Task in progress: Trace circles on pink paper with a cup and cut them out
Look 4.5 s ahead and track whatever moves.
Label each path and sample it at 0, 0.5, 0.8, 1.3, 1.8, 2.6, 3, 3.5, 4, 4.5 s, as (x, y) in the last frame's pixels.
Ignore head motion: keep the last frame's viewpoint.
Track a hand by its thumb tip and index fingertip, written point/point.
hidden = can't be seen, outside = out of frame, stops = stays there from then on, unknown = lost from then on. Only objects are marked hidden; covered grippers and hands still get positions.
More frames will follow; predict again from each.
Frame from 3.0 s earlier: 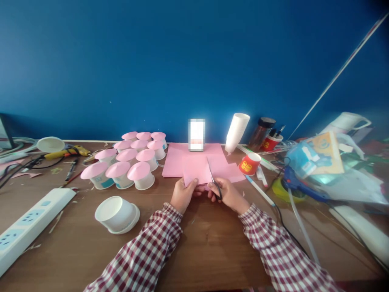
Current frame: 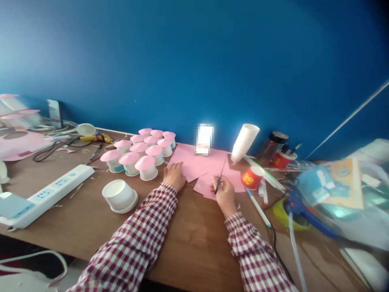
small pink paper piece: (205, 184) (205, 184) (205, 184) (205, 184) (205, 184) (203, 170) (205, 173) (206, 174) stops
left hand: (181, 175)/(182, 163) (180, 175)/(181, 163) (183, 176)/(182, 168) (183, 173)/(184, 168) (185, 174)/(183, 170) (190, 167)/(190, 166) (193, 169)/(193, 167) (201, 172)/(202, 173) (205, 177)/(205, 179) (206, 178)/(205, 179)
right hand: (213, 176)/(212, 178) (212, 176)/(213, 178) (211, 177)/(212, 178) (215, 175)/(216, 176) (217, 175)/(218, 175) (221, 174)/(223, 171) (219, 176)/(224, 171) stops

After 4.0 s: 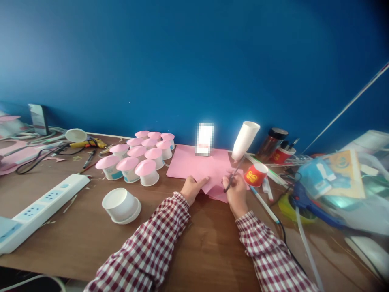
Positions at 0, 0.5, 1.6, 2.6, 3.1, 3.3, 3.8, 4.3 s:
black-handled scissors: (230, 182) (230, 181) (211, 187) stops
small pink paper piece: (212, 175) (213, 177) (198, 169) stops
left hand: (212, 178)/(210, 180) (213, 178)/(210, 180) (204, 170)/(202, 173) (205, 171)/(204, 176) (205, 171)/(204, 175) (205, 171)/(203, 175) (206, 173)/(204, 176) (208, 173)/(205, 179)
right hand: (223, 177)/(227, 171) (224, 175)/(227, 170) (204, 191)/(203, 191) (204, 188)/(205, 191) stops

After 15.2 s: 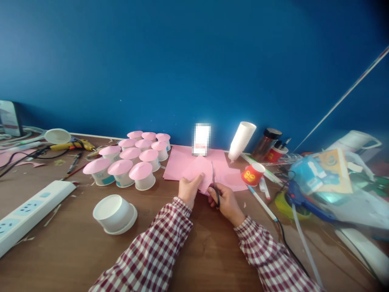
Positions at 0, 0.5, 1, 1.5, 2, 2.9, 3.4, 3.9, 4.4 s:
black-handled scissors: (215, 187) (214, 186) (214, 187) (214, 187) (214, 187) (214, 187) (214, 188) (226, 182) (222, 181)
left hand: (206, 173)/(203, 176) (206, 172)/(203, 176) (206, 173)/(203, 174) (205, 172)/(202, 172) (205, 172)/(201, 172) (205, 173)/(202, 172) (205, 172)/(200, 171) (199, 171)/(196, 173) (198, 170)/(197, 167)
right hand: (208, 189)/(209, 194) (208, 189)/(208, 192) (207, 189)/(207, 190) (208, 189)/(208, 193) (207, 190)/(206, 190) (207, 189)/(208, 194) (207, 190)/(208, 195) (220, 179)/(220, 176) (215, 181)/(224, 186)

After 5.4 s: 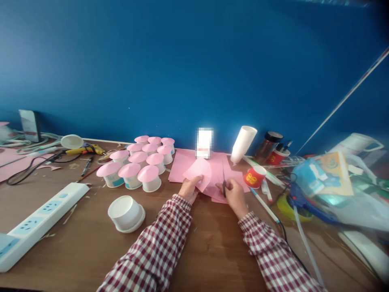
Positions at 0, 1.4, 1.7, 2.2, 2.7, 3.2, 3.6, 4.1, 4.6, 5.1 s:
black-handled scissors: (224, 184) (221, 186) (220, 193) (220, 197) (220, 200) (216, 195) (219, 190) (228, 180) stops
small pink paper piece: (199, 174) (207, 177) (210, 180) (210, 180) (209, 180) (205, 177) (204, 175) (205, 176) (208, 176) (208, 175)
left hand: (204, 174)/(202, 172) (210, 180)/(214, 177) (213, 184)/(218, 182) (213, 185)/(217, 185) (212, 185)/(215, 186) (208, 181)/(212, 183) (208, 177)/(211, 178) (209, 180)/(209, 179) (210, 179)/(210, 178) (210, 180)/(211, 175)
right hand: (217, 183)/(229, 190) (214, 188)/(222, 191) (211, 195)/(215, 193) (210, 201)/(210, 195) (215, 202)/(209, 194) (217, 197)/(213, 193) (216, 190)/(216, 185) (224, 179)/(224, 174) stops

